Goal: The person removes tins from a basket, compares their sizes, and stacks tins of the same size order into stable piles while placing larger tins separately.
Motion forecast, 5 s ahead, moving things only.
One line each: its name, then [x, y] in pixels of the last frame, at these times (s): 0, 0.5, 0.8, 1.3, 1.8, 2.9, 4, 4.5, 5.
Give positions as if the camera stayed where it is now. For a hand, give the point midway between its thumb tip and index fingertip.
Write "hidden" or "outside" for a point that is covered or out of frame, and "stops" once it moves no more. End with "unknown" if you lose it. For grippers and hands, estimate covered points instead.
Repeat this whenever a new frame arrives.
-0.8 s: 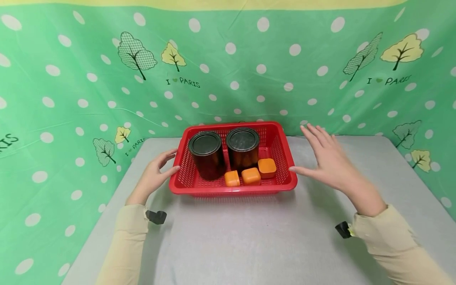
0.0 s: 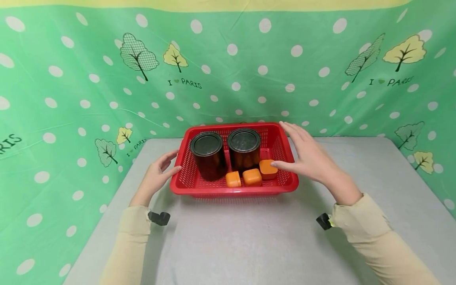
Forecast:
large black cylindrical tin: [245, 150] [245, 150] [245, 150] [245, 150] [245, 150] [244, 149] [256, 138] [280, 132] [306, 131]
right hand: [274, 142] [263, 138] [253, 134] [245, 126] [246, 133] [248, 139] [266, 122] [293, 116] [322, 115]

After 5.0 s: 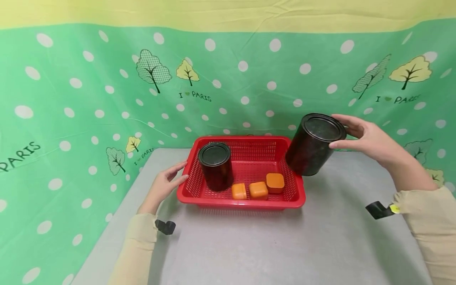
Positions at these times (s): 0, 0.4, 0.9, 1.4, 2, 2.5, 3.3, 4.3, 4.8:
large black cylindrical tin: [314, 144] [331, 147] [343, 152] [361, 153] [378, 156] [387, 157] [391, 163] stops
right hand: [331, 129] [347, 131] [361, 135] [382, 138] [405, 144] [416, 148] [419, 155] [418, 158] [397, 157]

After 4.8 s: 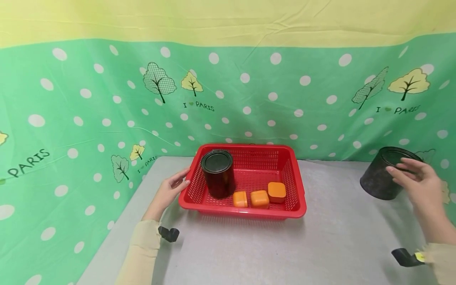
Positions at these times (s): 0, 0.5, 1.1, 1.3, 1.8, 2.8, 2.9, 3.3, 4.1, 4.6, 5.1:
right hand: [398, 166] [370, 163] [343, 161] [335, 159] [315, 155] [281, 156] [278, 156] [267, 156] [246, 159] [231, 158] [221, 156]

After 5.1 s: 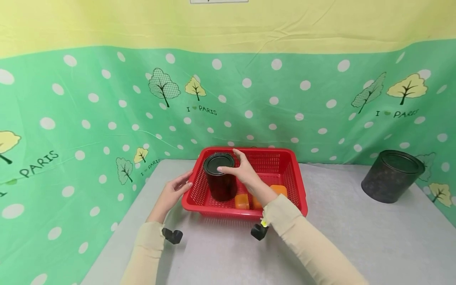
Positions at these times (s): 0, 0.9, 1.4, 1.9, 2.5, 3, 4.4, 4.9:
large black cylindrical tin: [220, 177] [219, 177] [220, 177] [226, 171] [250, 163] [280, 157] [370, 176] [388, 188]
right hand: [224, 159] [218, 165] [221, 163] [231, 156] [262, 147] [297, 141] [398, 167] [419, 180]

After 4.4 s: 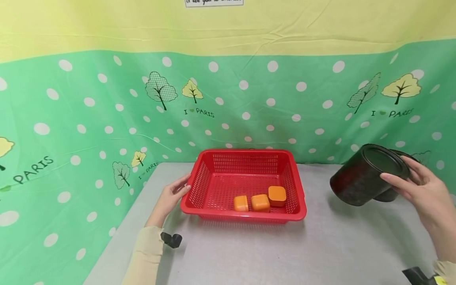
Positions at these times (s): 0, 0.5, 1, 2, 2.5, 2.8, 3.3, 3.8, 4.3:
large black cylindrical tin: [367, 175] [385, 187] [395, 196] [401, 203] [394, 203] stops
right hand: [394, 166] [415, 178] [423, 184] [431, 196] [434, 193] [440, 190] [449, 184] [427, 178] [377, 168]

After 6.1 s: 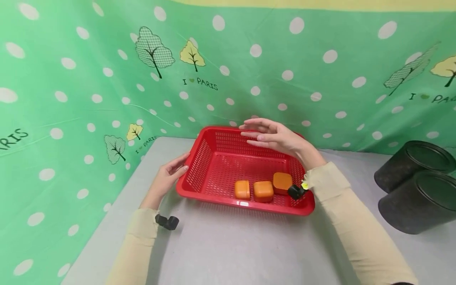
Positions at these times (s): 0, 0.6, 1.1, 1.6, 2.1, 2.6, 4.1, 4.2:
small orange square tin: [242, 189] [242, 189] [242, 189] [242, 189] [242, 192] [242, 191] [235, 163] [237, 156]
right hand: [247, 129] [233, 167] [234, 185] [236, 189] [237, 189] [236, 188] [234, 162] [236, 156]

